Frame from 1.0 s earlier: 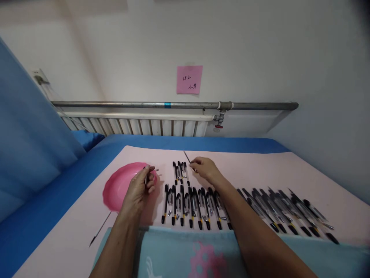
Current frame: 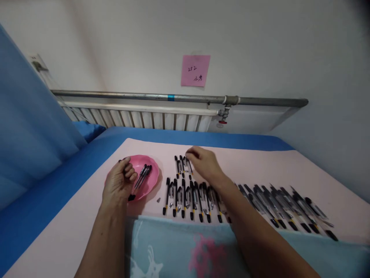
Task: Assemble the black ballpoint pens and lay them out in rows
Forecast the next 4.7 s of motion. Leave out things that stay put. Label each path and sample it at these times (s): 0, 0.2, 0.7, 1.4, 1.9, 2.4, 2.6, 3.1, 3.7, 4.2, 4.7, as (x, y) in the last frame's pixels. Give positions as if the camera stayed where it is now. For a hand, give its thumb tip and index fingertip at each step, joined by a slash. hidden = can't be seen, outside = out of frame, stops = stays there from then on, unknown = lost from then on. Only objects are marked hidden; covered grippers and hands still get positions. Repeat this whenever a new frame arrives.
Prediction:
clear and black pen cap: (123, 164) (120, 164) (119, 165) (122, 167) (127, 167) (135, 169) (136, 170) (137, 170) (137, 169) (149, 171) (159, 173)
small metal pen tip: (158, 200) (158, 200) (158, 200) (152, 195) hidden hidden hidden hidden (193, 173) stops
left hand: (133, 158)/(126, 163) (132, 160)/(124, 164) (131, 162)/(121, 165) (120, 156)/(127, 160) (127, 159)/(132, 160) (136, 160)/(139, 162) (137, 160)/(140, 162) (138, 160)/(142, 162) (138, 160)/(142, 162) (150, 162)/(154, 163) (161, 164)/(162, 161)
right hand: (188, 155)/(184, 157) (191, 154)/(187, 156) (173, 176)/(168, 178) (156, 195)/(156, 198) (191, 160)/(187, 160) (196, 164)/(192, 164) (195, 165)/(191, 164) (197, 170)/(193, 170) (196, 173)/(190, 172) stops

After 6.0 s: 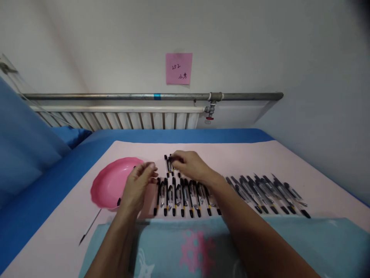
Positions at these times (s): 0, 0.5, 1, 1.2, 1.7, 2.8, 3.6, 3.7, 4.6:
black pen with clear barrel: (129, 183) (129, 183) (129, 183) (129, 181) hidden (142, 176) (140, 173) (143, 177) (141, 174)
clear and black pen cap: (173, 161) (183, 163) stops
clear and black pen cap: (134, 171) (134, 171) (134, 171) (134, 171) hidden (132, 165) (120, 178) stops
left hand: (154, 166)/(153, 165) (123, 166)/(121, 166) (127, 174)/(127, 175) (130, 179)/(130, 179) unknown
right hand: (176, 163)/(171, 161) (185, 160)/(181, 157) (184, 160)/(182, 157) (184, 159)/(181, 157) (183, 153)/(179, 152) (153, 184)/(154, 188) (146, 183)/(148, 181) (146, 178)/(147, 180) (148, 175)/(150, 180)

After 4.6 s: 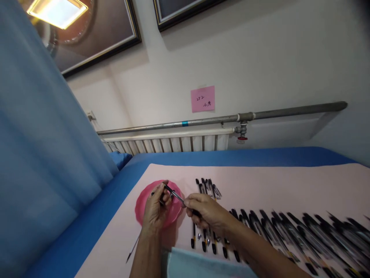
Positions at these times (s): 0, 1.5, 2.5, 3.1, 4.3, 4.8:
black pen with clear barrel: (181, 200) (184, 195) (228, 183) (222, 192) (201, 199) (200, 199)
thin ink refill: hidden hidden (169, 191) (197, 201) (168, 189) (170, 189)
clear and black pen cap: (161, 201) (167, 202) (155, 201) (179, 206) (153, 200) (154, 201)
left hand: (166, 183)/(167, 181) (172, 185)/(171, 188) (156, 186)/(155, 187) (183, 189)/(183, 190) (155, 185)/(155, 184) (155, 184)/(155, 184)
right hand: (185, 201)/(186, 207) (190, 199)/(190, 203) (230, 184)/(228, 188) (226, 185)/(224, 188) (220, 205)/(210, 205) (221, 206)/(209, 205)

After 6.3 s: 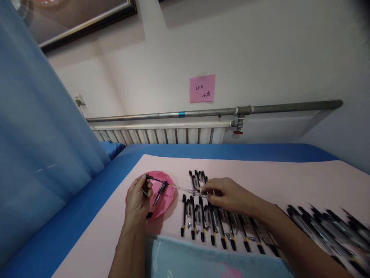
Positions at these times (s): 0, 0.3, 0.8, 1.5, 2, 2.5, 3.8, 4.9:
black pen with clear barrel: (193, 192) (192, 190) (192, 188) (192, 189) (192, 189) (192, 189) (186, 187) (182, 187)
thin ink refill: (162, 181) (161, 180) (161, 179) (161, 180) (161, 180) (161, 180) (179, 184) (178, 184)
clear and black pen cap: (145, 192) (146, 191) (144, 191) (144, 191) (144, 191) (145, 191) (163, 197) (164, 197)
left hand: (147, 174)/(146, 175) (147, 174)/(147, 175) (147, 175)/(146, 176) (147, 175)/(146, 176) (147, 175)/(147, 176) (148, 174)/(147, 176) (165, 177)/(167, 179) (168, 177)/(171, 176)
right hand: (212, 197)/(202, 197) (211, 194)/(200, 194) (209, 193)/(200, 194) (209, 193)/(200, 194) (210, 193)/(200, 194) (210, 194)/(200, 194) (202, 192)/(195, 191) (194, 192)/(188, 195)

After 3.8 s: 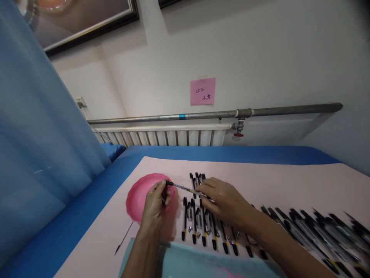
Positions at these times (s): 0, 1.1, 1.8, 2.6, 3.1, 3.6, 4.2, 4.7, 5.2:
black pen with clear barrel: (188, 190) (185, 190) (226, 176) (216, 187) (220, 187) stops
thin ink refill: (180, 187) (179, 187) (187, 195) (195, 204) (199, 205) (197, 202) (217, 183) stops
clear and black pen cap: (164, 199) (165, 200) (171, 202) (176, 205) (183, 206) (183, 207) (188, 213) stops
right hand: (203, 195)/(196, 194) (195, 195)/(189, 198) (229, 179)/(224, 179) (219, 190)/(214, 190) (214, 192)/(210, 194) (205, 210)/(201, 209) (221, 188)/(218, 186) (222, 185)/(218, 185) (219, 189)/(215, 188)

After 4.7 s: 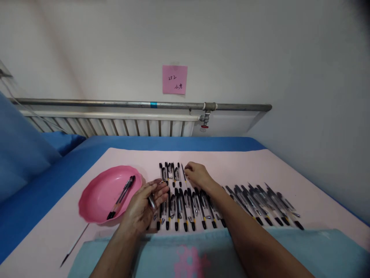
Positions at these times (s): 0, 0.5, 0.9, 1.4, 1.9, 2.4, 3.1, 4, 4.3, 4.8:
small metal pen tip: (160, 183) (162, 183) (160, 184) (182, 170) (184, 179) (184, 178) (185, 175) (183, 179) stops
left hand: (157, 185)/(159, 180) (158, 185)/(159, 180) (156, 182)/(159, 177) (154, 180)/(157, 177) (152, 176)/(158, 178) (153, 178)/(157, 178) (155, 181)/(158, 178) stops
right hand: (187, 171)/(184, 171) (185, 175)/(181, 175) (167, 182)/(162, 185) (183, 173)/(178, 173) (186, 180)/(185, 182) (187, 178)/(182, 179) (189, 177)/(185, 175) (186, 179)/(182, 178) (185, 179)/(182, 178) (186, 173)/(182, 174)

